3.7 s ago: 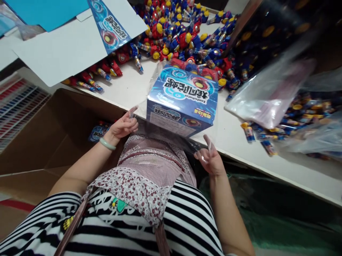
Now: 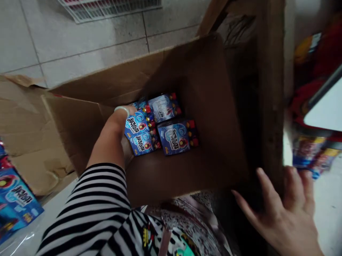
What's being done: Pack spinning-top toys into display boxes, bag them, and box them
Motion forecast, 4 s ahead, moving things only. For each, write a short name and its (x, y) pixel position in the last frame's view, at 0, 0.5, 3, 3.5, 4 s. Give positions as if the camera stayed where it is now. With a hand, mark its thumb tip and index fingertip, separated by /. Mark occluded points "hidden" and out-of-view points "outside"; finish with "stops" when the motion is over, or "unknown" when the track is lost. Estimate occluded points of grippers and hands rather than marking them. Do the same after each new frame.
left hand: (137, 116)/(138, 116) (149, 115)/(148, 111) unknown

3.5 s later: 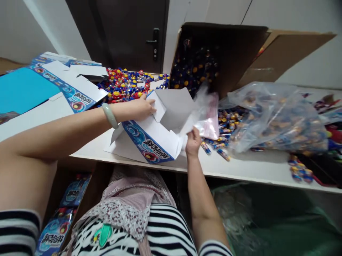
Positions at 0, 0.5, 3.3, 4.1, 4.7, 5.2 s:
blue and white display box: (158, 128) (152, 129) (141, 108) (144, 116) (135, 122) (135, 122)
blue cardboard insert: hidden hidden (146, 129) (142, 128) (146, 140) (158, 144)
left hand: (150, 113)/(152, 115) (143, 111)/(146, 114) unknown
right hand: (187, 129)/(185, 123) (203, 103)/(202, 98) (163, 129)/(157, 130) (158, 120)/(163, 107) (146, 127)/(148, 126) (155, 133)/(152, 128)

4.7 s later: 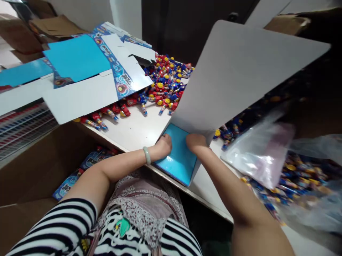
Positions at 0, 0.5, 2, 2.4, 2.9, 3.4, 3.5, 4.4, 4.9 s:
blue cardboard insert: (177, 154) (188, 162) (186, 153) stops
red spinning-top toy: hidden hidden (204, 116) (188, 126) (180, 128) (183, 126) stops
red spinning-top toy: hidden (151, 96) (163, 109) (164, 123) (165, 125) (188, 136) (205, 134) (185, 138) (183, 137)
red spinning-top toy: hidden hidden (156, 95) (156, 95) (156, 95) (156, 95) (156, 95) (156, 108) (182, 135)
left hand: (167, 145)/(167, 144) (160, 104)/(157, 97) (163, 124)/(159, 127) (168, 143)/(163, 138) (168, 142)/(163, 139) (175, 137)/(174, 141) (173, 125)/(169, 126) (159, 103)/(156, 101) (175, 117)/(176, 112)
right hand: (181, 138)/(183, 137) (188, 148)/(185, 140) (193, 119)/(206, 103) (182, 128)/(185, 118) (177, 131)/(176, 121) (187, 138)/(198, 120) (195, 137)/(208, 123) (179, 142)/(187, 131) (175, 146)/(193, 123)

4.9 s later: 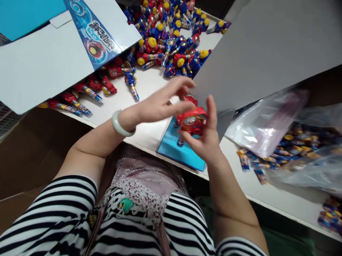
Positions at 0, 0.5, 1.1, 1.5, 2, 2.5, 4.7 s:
red spinning-top toy: (191, 121) (182, 130) stops
red spinning-top toy: (108, 85) (110, 81) (151, 119) (186, 149) (178, 151) stops
blue spinning-top toy: (131, 82) (131, 82) (131, 82) (131, 82) (133, 78) hidden (208, 110)
left hand: (181, 93)/(180, 83) (114, 94)/(108, 75) (150, 115)/(156, 101) (122, 92)/(118, 88) (134, 86)/(129, 76) (186, 91)/(185, 78) (172, 67)/(168, 66)
right hand: (180, 132)/(206, 99) (175, 136)/(192, 126) (161, 144)/(170, 112) (182, 152)/(194, 142) (181, 154)/(184, 138) unknown

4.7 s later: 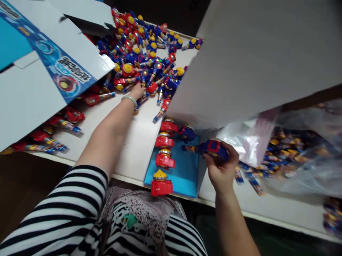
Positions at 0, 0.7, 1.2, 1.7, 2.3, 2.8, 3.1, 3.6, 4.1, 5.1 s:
blue spinning-top toy: (211, 149) (186, 152) (184, 148) stops
blue spinning-top toy: (142, 82) (164, 98) (227, 150) (205, 142) (203, 139) stops
blue spinning-top toy: hidden hidden hidden (127, 116) (135, 117) (244, 167) (217, 162) (199, 154) stops
red spinning-top toy: hidden hidden hidden hidden hidden hidden (126, 99) (119, 110) (110, 122) (110, 122)
left hand: (150, 89)/(146, 88) (153, 127)/(149, 117) (159, 119)/(159, 109) (126, 125)/(122, 115) (133, 129)/(135, 114) unknown
right hand: (201, 154)/(218, 143) (185, 157)/(190, 139) (220, 153)/(232, 135) (202, 148)/(202, 134) (203, 156)/(206, 129) (221, 171)/(250, 156) (205, 164)/(222, 160) (194, 162)/(204, 147) (212, 167)/(212, 159) (132, 136)/(126, 111)

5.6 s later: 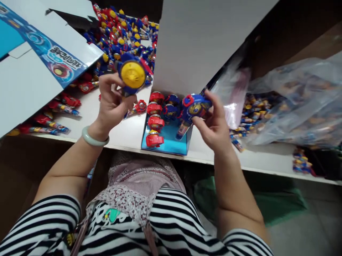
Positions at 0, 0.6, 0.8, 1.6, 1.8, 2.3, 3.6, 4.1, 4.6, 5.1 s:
blue spinning-top toy: (193, 110) (176, 125) (172, 126) stops
blue spinning-top toy: (133, 75) (141, 93) (146, 101) (177, 143) (180, 143) (173, 142) stops
red spinning-top toy: (108, 101) (108, 101) (108, 101) (109, 98) (120, 95) (171, 106) (197, 128) (194, 128) (196, 131) (195, 131)
red spinning-top toy: (139, 107) (139, 107) (139, 107) (139, 107) (139, 107) (139, 107) (121, 97) (127, 92) (133, 94) (132, 93)
left hand: (138, 98)/(128, 79) (137, 108)/(140, 100) (135, 107)/(145, 101) (108, 112)/(105, 111) (116, 115)/(112, 112) (150, 124)/(153, 136) (124, 120)/(116, 113) (133, 122)/(126, 112) (136, 122)/(129, 113) (136, 121)/(129, 111)
right hand: (188, 119)/(203, 90) (174, 133)/(178, 122) (174, 131)/(176, 118) (176, 149)/(174, 134) (178, 148)/(180, 133) (184, 142)/(206, 105) (193, 133)/(199, 121) (192, 134)/(193, 121) (193, 138)/(196, 125) (192, 138)/(194, 126)

